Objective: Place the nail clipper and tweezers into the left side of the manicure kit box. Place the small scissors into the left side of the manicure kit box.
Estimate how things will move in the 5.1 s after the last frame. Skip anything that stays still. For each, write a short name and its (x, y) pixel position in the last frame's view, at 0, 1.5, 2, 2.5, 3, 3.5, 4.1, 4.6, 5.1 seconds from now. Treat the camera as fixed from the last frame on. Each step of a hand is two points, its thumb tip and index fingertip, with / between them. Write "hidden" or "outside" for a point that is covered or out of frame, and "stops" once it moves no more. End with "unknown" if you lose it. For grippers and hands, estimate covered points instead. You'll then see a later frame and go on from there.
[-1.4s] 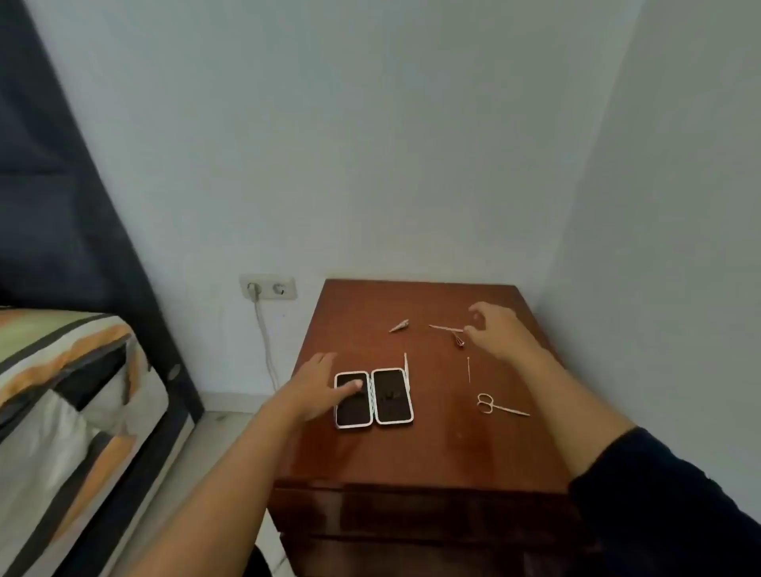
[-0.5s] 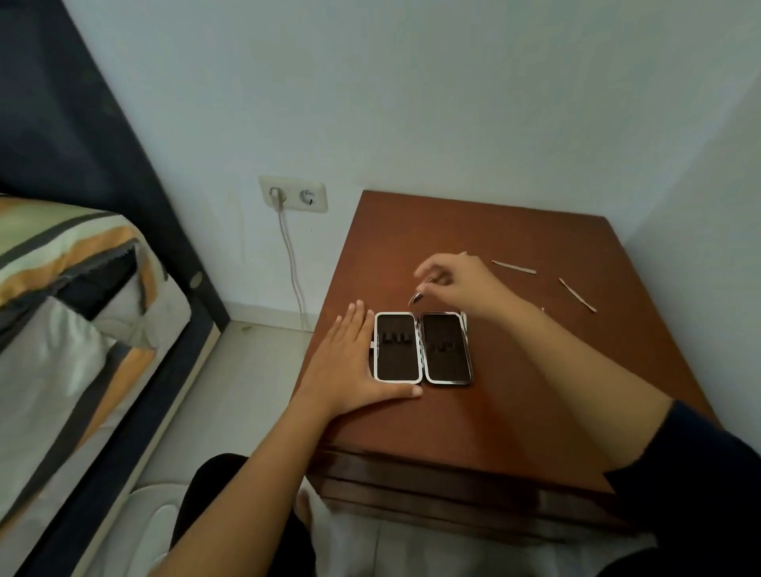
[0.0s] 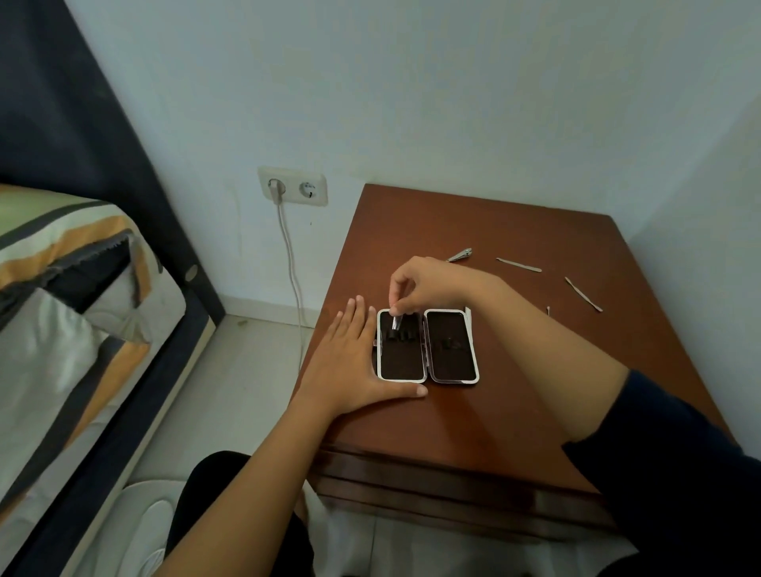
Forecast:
straight steel nail clipper: (396, 321) (394, 339) stops
slanted steel nail clipper: (459, 255) (412, 316) (410, 329) (414, 334) stops
small steel scissors: (590, 380) (590, 380) (590, 380) (590, 380) (567, 383) (583, 370) (561, 369) (431, 361) (427, 363)
left hand: (426, 387)/(376, 295) (425, 389)/(375, 296) (424, 389)/(377, 296) (424, 389)/(386, 299) (425, 391)/(385, 302) (426, 388)/(383, 301) (425, 386)/(384, 300) (417, 389)/(383, 308) (413, 384)/(384, 311)
right hand: (391, 311)/(394, 310) (408, 301)/(409, 306) (405, 316)/(401, 315) (477, 356)/(467, 337) (559, 384)/(560, 386) (582, 380)/(584, 369) (585, 377)/(575, 383) (447, 363)/(443, 357) (437, 368)/(433, 356)

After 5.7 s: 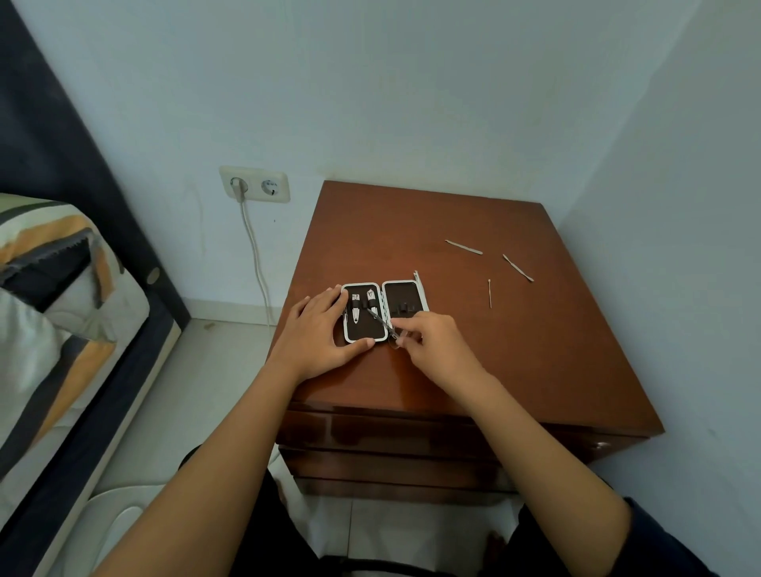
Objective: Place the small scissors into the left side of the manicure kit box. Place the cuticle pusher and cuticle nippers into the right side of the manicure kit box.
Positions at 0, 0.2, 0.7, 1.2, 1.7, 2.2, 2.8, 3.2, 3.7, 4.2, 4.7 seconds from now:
small steel scissors: (385, 325) (383, 324) (378, 324) (377, 323) (373, 322) (374, 324) (368, 315) stops
flat pointed nail file: (420, 288) (420, 288) (420, 288) (420, 288) (420, 288) (420, 288) (420, 288) (420, 288) (420, 288) (420, 288) (427, 273)
right hand: (403, 336)/(388, 320) (396, 337)/(392, 320) (387, 335)/(386, 321) (385, 331)/(384, 317) (382, 331)/(379, 319) (384, 333)/(381, 322) (371, 322)/(369, 309) (375, 340)/(370, 324) (378, 338)/(367, 323) (427, 283)/(425, 290) (432, 269)/(431, 283)

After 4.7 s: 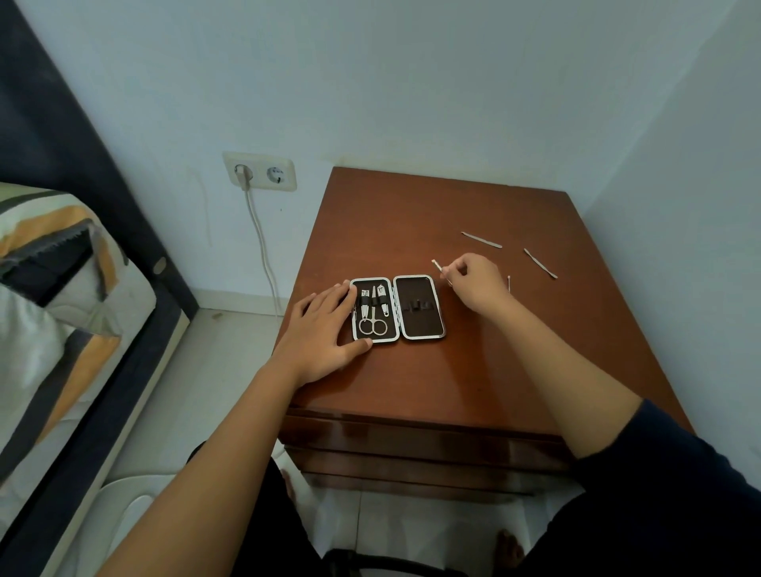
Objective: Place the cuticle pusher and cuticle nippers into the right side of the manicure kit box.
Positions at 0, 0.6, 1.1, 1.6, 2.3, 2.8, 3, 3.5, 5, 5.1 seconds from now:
flat pointed nail file: (442, 270) (413, 270) (415, 297) (417, 308) stops
double-ended cuticle pusher: (541, 264) (541, 264) (541, 264) (541, 264) (541, 287) (543, 291) (497, 285) (448, 329) (430, 301) (430, 301)
right hand: (447, 266)/(446, 281) (415, 258)/(412, 244) (412, 288)/(408, 269) (454, 289)/(451, 264) (557, 298)/(556, 301) (557, 300)/(555, 304) (510, 303)/(503, 297) (461, 332)/(451, 338) (466, 281)/(467, 273) (485, 263)/(484, 261)

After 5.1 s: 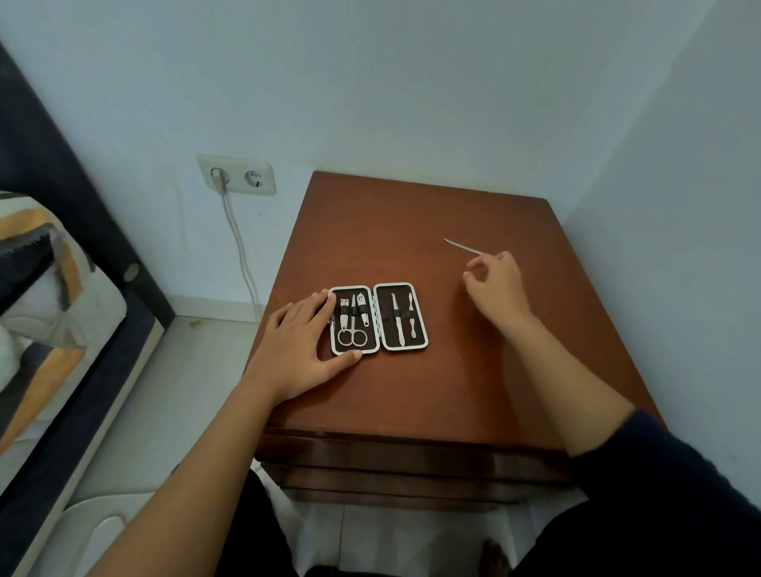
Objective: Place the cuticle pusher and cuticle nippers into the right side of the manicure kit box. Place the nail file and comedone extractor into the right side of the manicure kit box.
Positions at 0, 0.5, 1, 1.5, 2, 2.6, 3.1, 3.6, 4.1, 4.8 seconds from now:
steel tweezers: (464, 246) (463, 245) (464, 248) (463, 249) (457, 248) (398, 336) (393, 330) (385, 310) (388, 317) (388, 317)
thin comedone extractor: (494, 301) (494, 301) (494, 301) (494, 301) (494, 301) (494, 301) (494, 301) (494, 301) (492, 297) (420, 328)
right hand: (468, 272)/(467, 269) (470, 248)/(467, 258) (472, 253)/(470, 265) (472, 255)/(472, 263) (474, 253)/(471, 253) (407, 345)/(402, 336) (397, 340)/(395, 336) (379, 338)/(389, 310) (494, 301)/(508, 307) (426, 334)/(418, 333)

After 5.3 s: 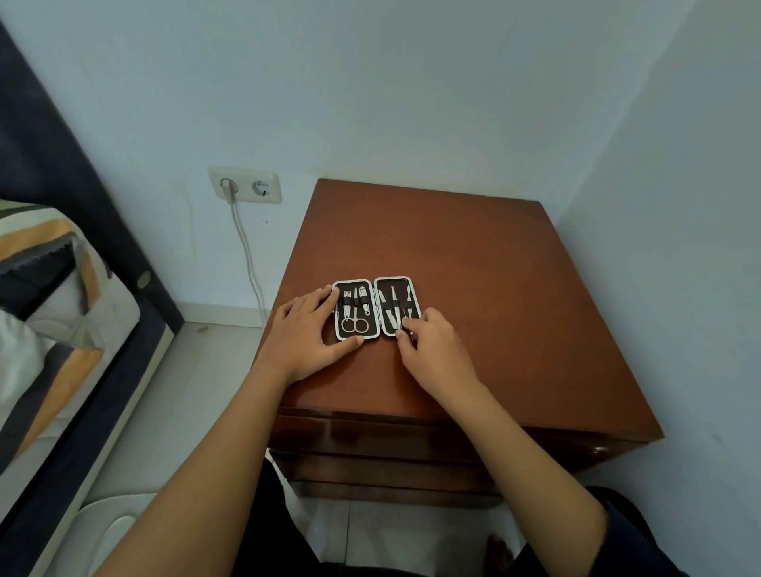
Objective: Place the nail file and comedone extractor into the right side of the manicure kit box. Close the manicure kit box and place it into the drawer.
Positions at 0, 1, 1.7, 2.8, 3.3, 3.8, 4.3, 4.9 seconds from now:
checkered manicure kit case: (376, 308) (376, 308) (376, 308) (399, 322) (402, 324) (403, 323) (410, 325) (410, 325)
thin comedone extractor: (403, 319) (404, 316) (403, 302) hidden hidden hidden hidden hidden
wooden nightstand drawer: (442, 441) (442, 441) (442, 441) (442, 441) (442, 441) (442, 441) (443, 455) (452, 517)
left hand: (361, 337)/(337, 283) (360, 338)/(338, 282) (361, 337)/(338, 284) (391, 338)/(370, 307) (382, 319)/(376, 315) (383, 324)/(376, 319) (263, 376)/(245, 377) (245, 460)/(229, 444)
right hand: (402, 324)/(401, 327) (410, 333)/(402, 320) (406, 327)/(404, 304) (435, 309)/(431, 305) (429, 321)/(427, 312) (433, 323)/(429, 308) (638, 425)/(681, 425) (655, 497)/(677, 490)

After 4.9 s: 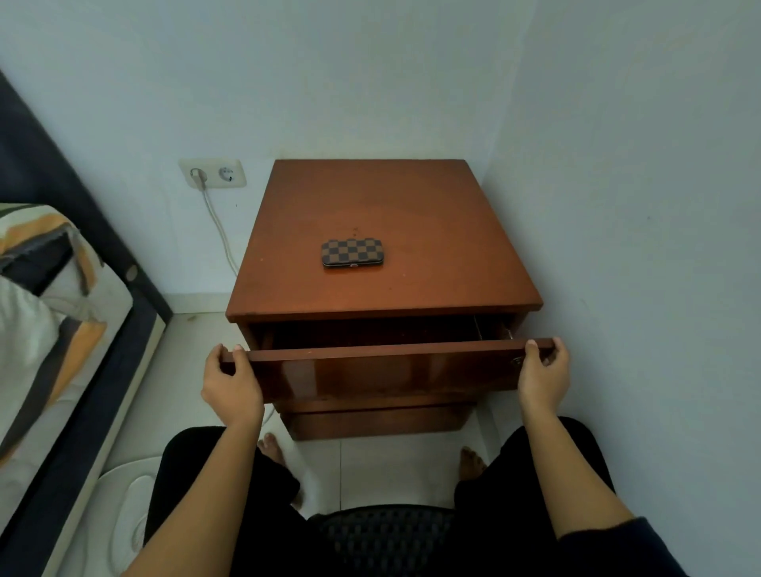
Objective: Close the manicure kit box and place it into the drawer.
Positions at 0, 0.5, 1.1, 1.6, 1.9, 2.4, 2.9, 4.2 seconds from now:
checkered manicure kit case: (353, 252) (353, 252) (353, 252) (359, 268) (375, 320) (379, 348) (385, 366) hidden
wooden nightstand drawer: (390, 371) (393, 389) (388, 375) (388, 375) (388, 375) (388, 375) (388, 375) (386, 357)
left hand: (233, 347)/(221, 344) (234, 353)/(213, 347) (316, 268)/(297, 248) (311, 270)/(296, 250) (312, 269)/(296, 251) (312, 270)/(296, 251) (312, 270)/(296, 251) (364, 331)/(334, 290)
right hand: (533, 340)/(554, 338) (543, 354)/(561, 345) (371, 262)/(379, 230) (352, 278)/(351, 242) (369, 334)/(355, 292) (370, 360)/(356, 335) (380, 379)/(360, 348) (391, 346)/(404, 291)

